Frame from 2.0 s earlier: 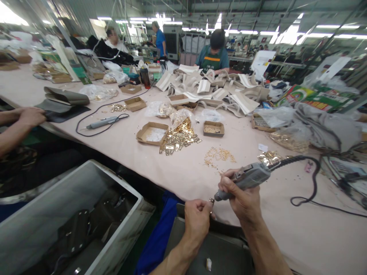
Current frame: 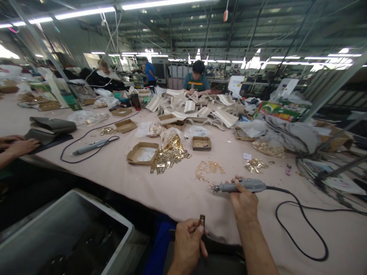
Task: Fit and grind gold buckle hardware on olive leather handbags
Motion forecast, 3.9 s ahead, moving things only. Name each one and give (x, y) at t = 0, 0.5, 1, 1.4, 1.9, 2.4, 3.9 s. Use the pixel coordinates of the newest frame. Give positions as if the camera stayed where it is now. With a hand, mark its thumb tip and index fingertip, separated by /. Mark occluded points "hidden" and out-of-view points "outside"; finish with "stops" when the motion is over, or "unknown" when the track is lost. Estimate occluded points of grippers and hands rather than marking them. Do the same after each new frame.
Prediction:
grey corded electric rotary tool: (241, 186) (238, 186) (239, 186) (239, 186) (240, 185) (249, 207) (203, 213)
olive leather handbag: (206, 258) (205, 257) (204, 258) (205, 259) (205, 259) outside outside
left hand: (204, 224)/(207, 230) (204, 223)/(206, 228) (204, 224)/(206, 229) (204, 223)/(206, 229) (204, 224)/(207, 229) (204, 224)/(208, 226) (202, 241)/(208, 239)
right hand: (234, 180)/(242, 178) (232, 180)/(240, 180) (233, 179)/(240, 181) (234, 180)/(241, 179) (233, 179)/(242, 178) (238, 203)/(244, 191) (186, 222)/(191, 214)

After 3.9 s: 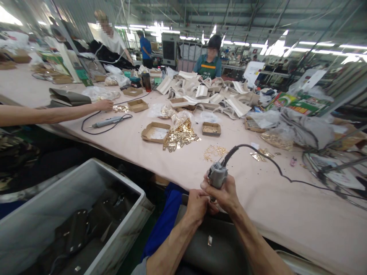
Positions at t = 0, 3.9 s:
olive leather handbag: (209, 239) (98, 224)
left hand: (210, 203)/(215, 202) (86, 222)/(87, 224)

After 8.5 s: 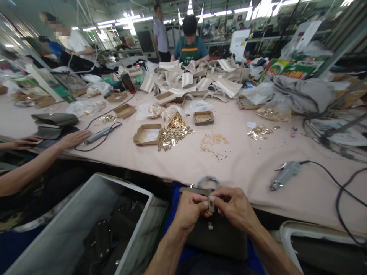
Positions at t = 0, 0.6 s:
right hand: (211, 198)/(210, 201) (210, 208)/(210, 210)

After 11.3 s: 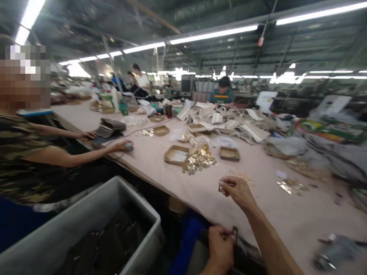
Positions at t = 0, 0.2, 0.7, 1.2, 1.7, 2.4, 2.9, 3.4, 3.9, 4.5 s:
gold buckle plate: hidden (235, 233) (237, 231) (237, 232) (237, 232) (238, 239) (242, 237) stops
small gold backing plate: (221, 188) (252, 215) (266, 235) (253, 235) (239, 233) (239, 239) (243, 238) stops
right hand: (221, 184)/(220, 186) (253, 209)/(253, 210) (265, 237)/(260, 227) (256, 226)/(255, 230) (238, 223)/(239, 227) (239, 227)/(240, 231) (246, 230)/(242, 233) (246, 234)/(242, 234) (246, 234)/(241, 234) (244, 233)/(240, 231)

